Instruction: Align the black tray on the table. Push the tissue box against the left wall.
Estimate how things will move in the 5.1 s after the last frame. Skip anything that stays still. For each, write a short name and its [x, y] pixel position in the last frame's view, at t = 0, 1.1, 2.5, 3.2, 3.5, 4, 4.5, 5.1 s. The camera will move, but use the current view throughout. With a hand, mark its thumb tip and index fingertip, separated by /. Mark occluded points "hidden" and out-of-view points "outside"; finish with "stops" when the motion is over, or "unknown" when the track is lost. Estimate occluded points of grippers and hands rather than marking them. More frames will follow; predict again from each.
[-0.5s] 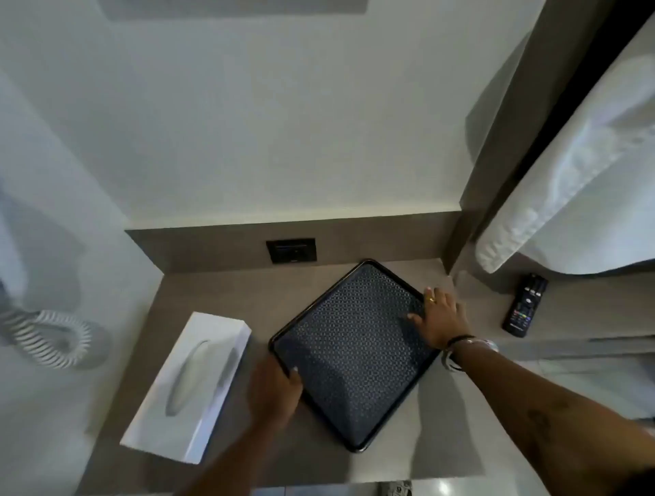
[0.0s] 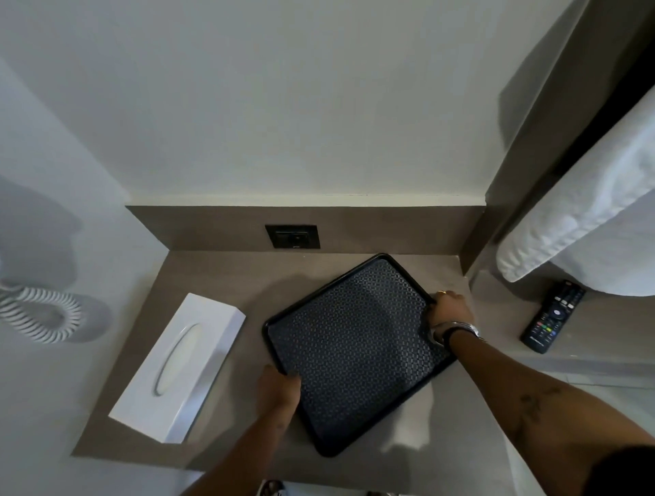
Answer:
black textured tray: [358, 349] [355, 360] [364, 313] [363, 305] stops
white tissue box: [178, 361] [178, 361] [178, 361] [178, 361] [178, 361] [178, 361] [174, 356] [155, 300]
left hand: [296, 377]/[286, 378] [296, 355]/[281, 338] [333, 407]/[314, 366] [328, 387]/[309, 339] [282, 375]/[257, 328] [222, 371]/[168, 329] [211, 368]/[165, 324] [193, 304]/[141, 277]
right hand: [433, 308]/[430, 303] [431, 374]/[456, 363] [362, 407]/[381, 371] [354, 407]/[372, 367] [299, 437]/[309, 388] [268, 439]/[291, 394] [271, 435]/[290, 394] [274, 428]/[291, 391]

